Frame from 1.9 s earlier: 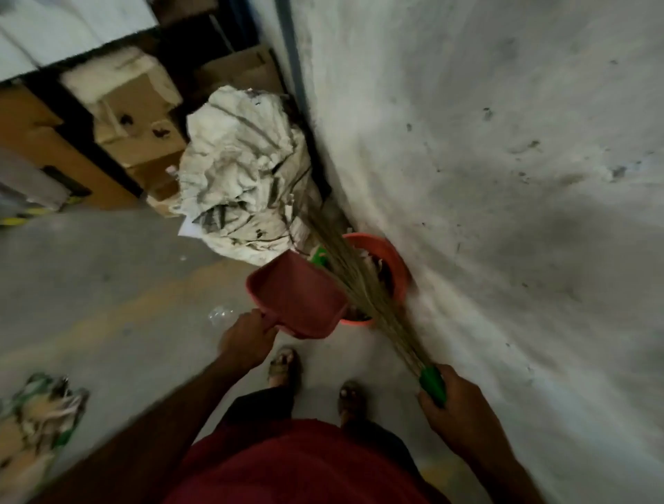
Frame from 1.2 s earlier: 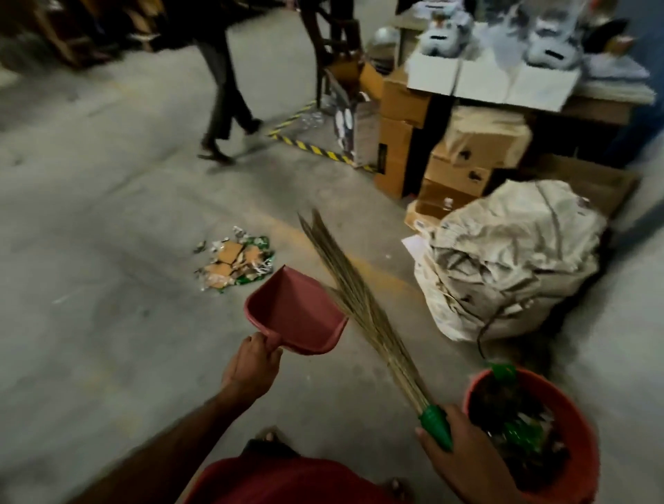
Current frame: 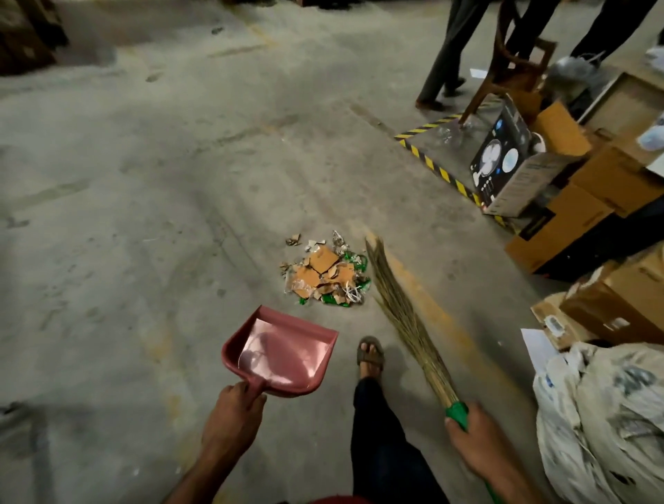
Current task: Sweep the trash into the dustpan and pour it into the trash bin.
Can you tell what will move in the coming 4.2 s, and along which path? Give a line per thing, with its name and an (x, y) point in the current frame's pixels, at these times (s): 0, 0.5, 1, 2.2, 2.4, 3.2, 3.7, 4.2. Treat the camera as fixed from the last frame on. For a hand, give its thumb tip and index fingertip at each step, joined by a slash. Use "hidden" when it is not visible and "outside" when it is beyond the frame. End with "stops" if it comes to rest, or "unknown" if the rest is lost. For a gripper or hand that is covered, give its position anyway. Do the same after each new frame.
red plastic dustpan: (280, 352) (322, 266) (330, 292) (329, 277) (329, 260) (324, 188) (384, 235) (590, 460)
grass broom with green handle: (425, 353) (414, 258) (384, 248) (369, 272) (375, 258) (383, 205) (430, 289) outside
bunch of torn cardboard scraps: (339, 280) (339, 280) (339, 280) (323, 284) (314, 278) (320, 198) (391, 238) (563, 419)
green plastic wrapper: (331, 299) (331, 299) (331, 299) (361, 263) (362, 250) (385, 167) (478, 232) outside
left hand: (263, 395)/(258, 398) (313, 289)/(309, 287) (325, 303)/(320, 305) (330, 290)/(326, 289) (331, 277)/(327, 276) (319, 212)/(312, 209) (361, 262)/(357, 255) (538, 470)/(541, 454)
right hand: (446, 421)/(461, 417) (432, 282)/(443, 286) (402, 270)/(402, 256) (397, 296)/(391, 279) (415, 289)/(410, 274) (418, 254)/(428, 254) (427, 396)/(446, 404) outside

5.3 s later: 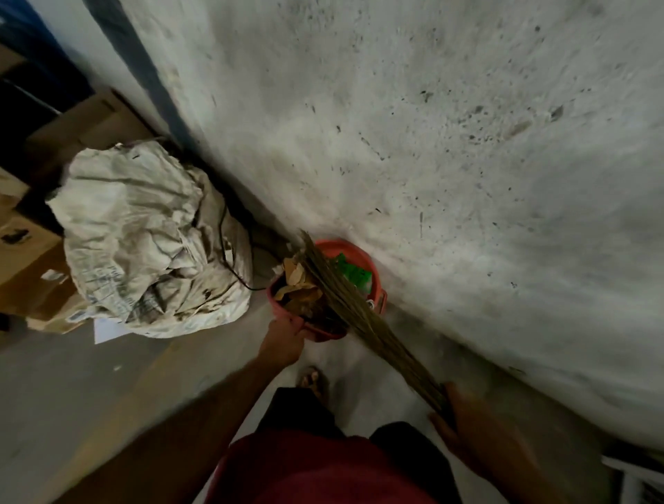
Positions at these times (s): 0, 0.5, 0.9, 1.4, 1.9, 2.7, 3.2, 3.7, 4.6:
red plastic dustpan: (301, 310) (309, 270) (295, 276) (278, 284) (292, 299) outside outside outside outside
grass broom with green handle: (379, 335) (399, 300) (390, 299) (380, 298) (381, 287) (177, 502) outside outside outside
bunch of torn cardboard scraps: (299, 289) (337, 287) (342, 310) (342, 310) (342, 310) hidden hidden hidden hidden
green plastic wrapper: (353, 274) (336, 258) (323, 245) (323, 245) hidden hidden hidden hidden hidden
left hand: (306, 327)/(298, 324) (308, 297)/(306, 292) unknown
right hand: (424, 411)/(437, 398) (433, 358)/(434, 316) unknown

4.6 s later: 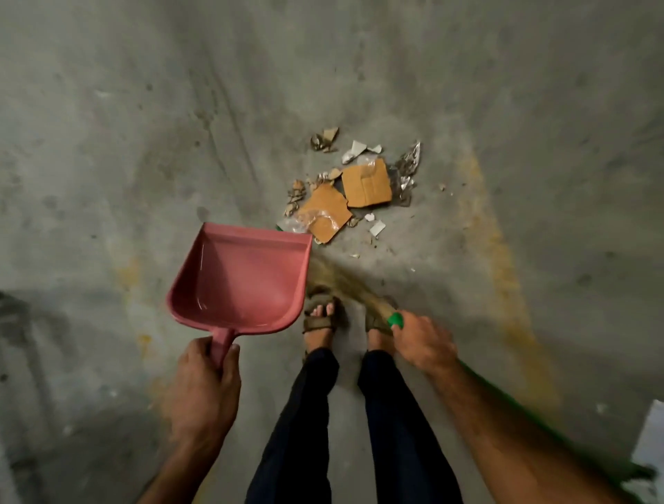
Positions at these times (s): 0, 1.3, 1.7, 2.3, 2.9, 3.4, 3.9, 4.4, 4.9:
red plastic dustpan: (242, 281) (232, 281) (233, 286) (265, 258) (270, 262) (294, 247) (292, 233) (309, 231) (318, 245)
grass broom with green handle: (363, 294) (326, 267) (347, 252) (391, 214) (385, 195) (454, 191) (419, 239) (394, 223) (368, 268)
square cardboard piece: (366, 183) (366, 183) (366, 183) (366, 183) (366, 183) (366, 183) (355, 200) (361, 195) (371, 220)
creased taped cardboard piece: (325, 212) (325, 212) (339, 175) (314, 157) (314, 157) (314, 157) (336, 201) (331, 209) (319, 236)
bunch of small paper and foil scraps: (405, 177) (405, 177) (405, 177) (405, 177) (405, 177) (405, 177) (374, 223) (368, 226) (388, 221)
left hand: (232, 345)/(220, 354) (226, 341)/(218, 349) (223, 340)/(216, 349) (256, 312)/(247, 317) (259, 309)/(250, 310) (272, 281)/(266, 274) (272, 259)/(270, 249) (283, 255)/(282, 244) (307, 274)/(301, 268)
right hand: (395, 325)/(398, 313) (378, 321)/(383, 297) (370, 293)/(380, 298) (441, 293)/(442, 269) (444, 239)/(430, 212) (472, 256)/(484, 227) (470, 321)/(468, 281) (430, 278)/(430, 245) (418, 338)/(415, 300)

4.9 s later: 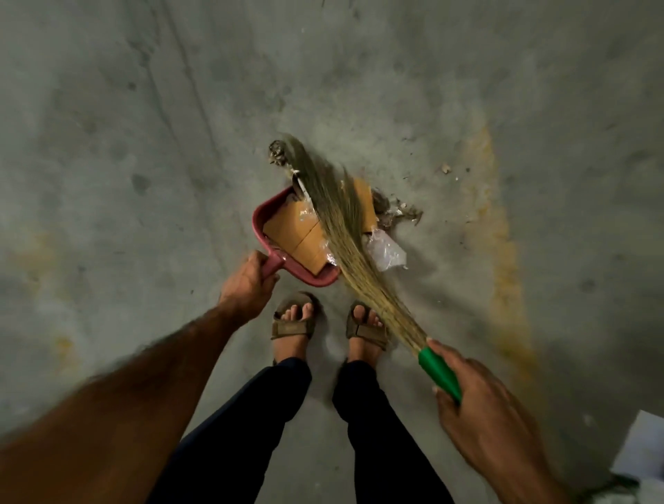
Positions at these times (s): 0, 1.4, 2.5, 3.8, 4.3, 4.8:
red plastic dustpan: (294, 237) hidden hidden outside outside outside
grass broom with green handle: (365, 279) hidden hidden outside outside hidden
square cardboard piece: (358, 205) hidden hidden outside hidden hidden
creased taped cardboard piece: (299, 234) hidden hidden outside outside outside

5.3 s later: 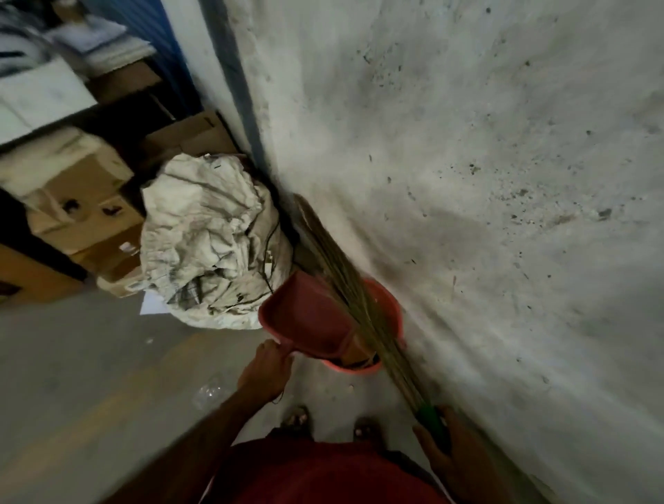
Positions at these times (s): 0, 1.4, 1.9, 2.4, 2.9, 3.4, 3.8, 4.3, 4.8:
red plastic dustpan: (307, 316) outside outside outside outside outside outside outside outside
grass broom with green handle: (376, 330) outside outside outside outside outside outside outside outside
left hand: (289, 356)/(288, 346) outside outside outside outside outside outside outside outside
right hand: (410, 423)/(424, 407) outside outside outside outside outside outside outside outside

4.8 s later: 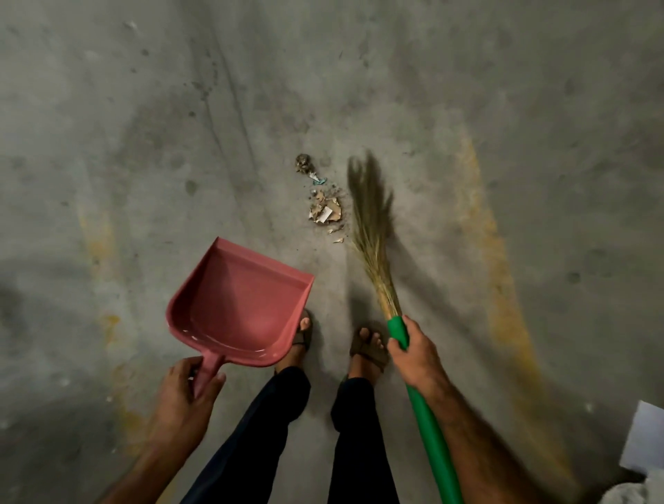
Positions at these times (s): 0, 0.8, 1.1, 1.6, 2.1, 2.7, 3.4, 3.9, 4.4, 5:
red plastic dustpan: (241, 303) (219, 324) (210, 321) (223, 315) (269, 282) (296, 233) (313, 261) (283, 262) (282, 260) (293, 247)
grass broom with green handle: (382, 275) (359, 208) (361, 253) (382, 284) (399, 242) (370, 268) (371, 295) (393, 240) (347, 293) (402, 342)
bunch of small paper and foil scraps: (324, 207) (308, 206) (300, 207) (315, 203) (315, 199) (291, 244) (317, 273) (290, 273) (284, 276) (290, 277)
left hand: (222, 375)/(212, 364) (209, 398)/(197, 388) (203, 393)/(190, 386) (212, 386)/(201, 379) (248, 319)/(240, 316) (270, 263)/(267, 255) (290, 290)/(283, 278) (259, 299)/(250, 290) (257, 297)/(250, 288) (255, 312)/(247, 296)
right hand: (390, 340)/(403, 316) (417, 256)/(399, 229) (418, 361)/(411, 309) (434, 359)/(429, 323) (470, 331)/(462, 293) (447, 310)/(428, 284) (436, 375)/(426, 330) (448, 320)/(442, 280) (423, 353)/(400, 315) outside

